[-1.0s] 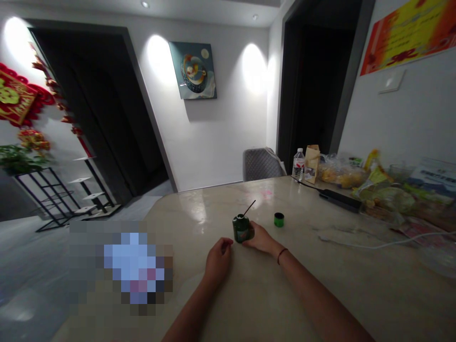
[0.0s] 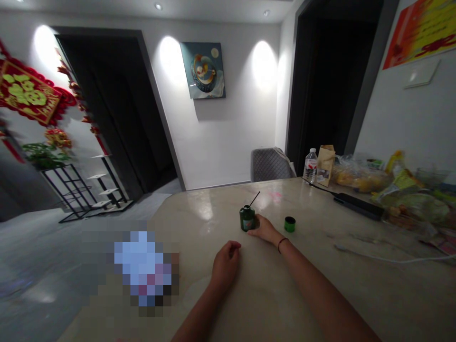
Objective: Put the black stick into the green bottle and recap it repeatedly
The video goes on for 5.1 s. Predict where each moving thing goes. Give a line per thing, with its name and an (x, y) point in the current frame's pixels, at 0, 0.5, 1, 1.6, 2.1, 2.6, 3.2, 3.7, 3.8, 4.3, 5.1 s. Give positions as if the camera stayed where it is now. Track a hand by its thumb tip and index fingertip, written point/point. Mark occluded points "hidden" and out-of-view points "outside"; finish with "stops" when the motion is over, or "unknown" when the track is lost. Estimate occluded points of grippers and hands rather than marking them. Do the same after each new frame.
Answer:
thin black stick: (254, 200) (254, 197) (254, 197) (254, 197) (252, 196) (247, 187) (243, 187) (268, 219) (269, 247) stops
left hand: (236, 250)/(240, 248) (237, 250)/(241, 248) (234, 248)/(230, 226) (242, 252)/(242, 253) (244, 252)/(241, 264) stops
right hand: (248, 233)/(249, 219) (251, 230)/(255, 212) (276, 238)/(260, 219) (262, 216)/(258, 212) (250, 205)/(246, 205) (246, 201)/(245, 204) (245, 195)/(242, 196) (257, 195)/(254, 191) (254, 197)/(251, 194) (247, 203)/(246, 202) (250, 189)/(252, 187)

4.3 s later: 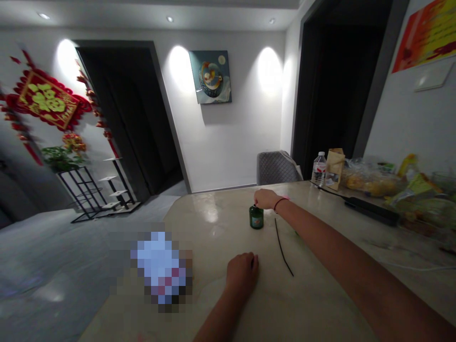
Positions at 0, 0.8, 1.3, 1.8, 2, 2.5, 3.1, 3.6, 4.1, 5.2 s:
dark green glass bottle: (256, 219) (256, 219) (256, 219) (256, 219) (256, 219) (256, 231) (261, 250) (261, 249) (261, 249) (268, 229)
shiny green cap: (303, 228) (303, 228) (300, 225) (263, 196) (257, 200) (256, 213) (261, 232) (261, 231) (261, 230) (267, 213)
thin black stick: (281, 249) (281, 249) (281, 249) (281, 249) (281, 249) (281, 249) (281, 249) (281, 249) (281, 249) (289, 228)
short white stick: hidden (258, 199) (297, 241) (297, 241) (297, 241) (297, 241) (297, 241) (297, 241) (297, 241) hidden
left hand: (256, 256)/(254, 266) (255, 256)/(254, 265) (255, 255)/(253, 265) (255, 255)/(253, 265) (255, 255)/(254, 265) (255, 255)/(252, 253) (264, 265)/(254, 246) (266, 263)/(254, 245) (265, 266)/(260, 246) (254, 255)/(251, 240)
right hand: (258, 205)/(256, 204) (262, 191)/(263, 189) (299, 232)/(297, 223) (260, 202)/(261, 195) (252, 206)/(254, 200) (252, 223)/(254, 215) (272, 242)/(262, 241) (290, 226)/(295, 249) (266, 255)/(266, 231) (292, 234)/(288, 235)

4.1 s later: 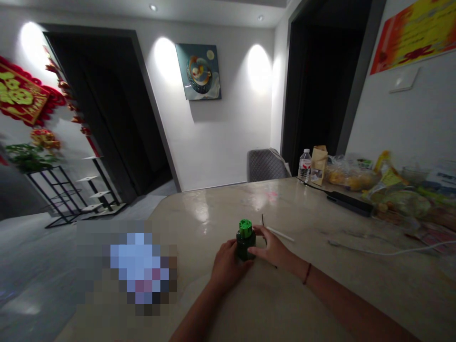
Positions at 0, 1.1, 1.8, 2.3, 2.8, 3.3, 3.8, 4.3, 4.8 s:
dark green glass bottle: (246, 246) (253, 226) (253, 226) (253, 226) (253, 226) (253, 226) (253, 226) (254, 229) (244, 244)
shiny green cap: (245, 227) (252, 210) (252, 210) (252, 210) (252, 210) (252, 210) (252, 210) (253, 212) (247, 218)
thin black stick: (264, 224) (271, 224) (275, 226) (282, 242) stops
short white stick: (281, 235) hidden (276, 227) (276, 225) (280, 228) stops
left hand: (249, 262)/(245, 243) (239, 252)/(236, 238) (238, 250)/(237, 240) (235, 252)/(239, 255) (238, 262)/(234, 273) (227, 236)/(234, 272) (244, 241)/(240, 235) (241, 246)/(233, 235) (252, 251)/(236, 230)
right hand: (249, 251)/(251, 228) (277, 229)/(273, 231) (272, 225)/(272, 228) (275, 235)/(272, 224) (288, 236)/(286, 243) (285, 221)/(291, 251) (253, 205)/(258, 202) (247, 216)/(251, 210) (240, 226)/(248, 218)

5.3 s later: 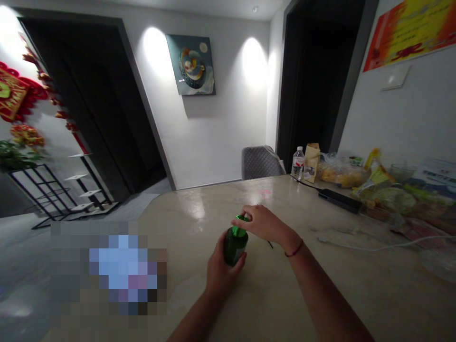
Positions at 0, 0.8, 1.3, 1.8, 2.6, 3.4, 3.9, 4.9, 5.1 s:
shiny green cap: (240, 225) (247, 228) (243, 227) (245, 228) (246, 229) (245, 227) (246, 221) (253, 228) (257, 225)
right hand: (233, 222)/(239, 223) (247, 233)/(242, 219) (246, 230)/(242, 210) (252, 227)/(249, 215) (249, 231)/(245, 218) (245, 229)/(243, 214) (246, 217)/(243, 213) (255, 238)/(248, 226) (259, 234)/(254, 223)

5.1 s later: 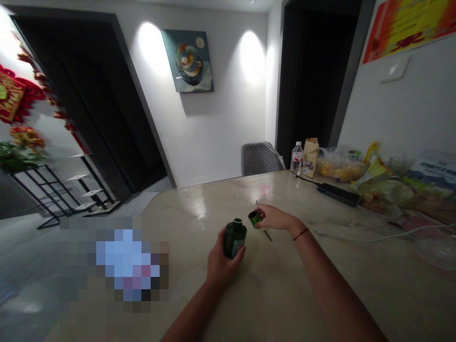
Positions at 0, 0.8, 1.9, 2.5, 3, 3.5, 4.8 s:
dark green glass bottle: (234, 239) (235, 240) (231, 237) (230, 238) (231, 238) (231, 238) (236, 225)
shiny green cap: (255, 219) (276, 221) (244, 241) (279, 218) (279, 227) stops
left hand: (241, 247)/(227, 227) (242, 247)/(228, 228) (238, 243)/(223, 227) (238, 243)/(224, 228) (238, 245)/(224, 229) (238, 245)/(224, 229) (222, 256)/(220, 229)
right hand: (257, 228)/(253, 217) (278, 229)/(274, 218) (250, 248)/(242, 239) (279, 217)/(278, 221) (280, 224)/(281, 231) (266, 206)/(265, 208) (231, 225)/(236, 211)

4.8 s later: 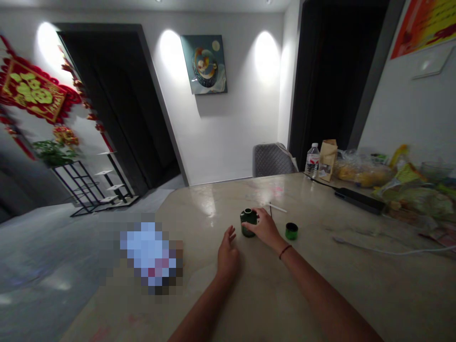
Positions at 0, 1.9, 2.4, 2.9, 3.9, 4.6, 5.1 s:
short white stick: (277, 207) (277, 207) (265, 243) (270, 239) (250, 202) (247, 211) (247, 211)
left hand: (235, 254)/(233, 227) (234, 241)/(235, 232) stops
right hand: (244, 224)/(249, 210) (276, 220)/(276, 220) (259, 233)/(261, 228) (262, 225)/(260, 220) (254, 194)/(253, 191) (254, 201)/(252, 200) (272, 215)/(269, 217)

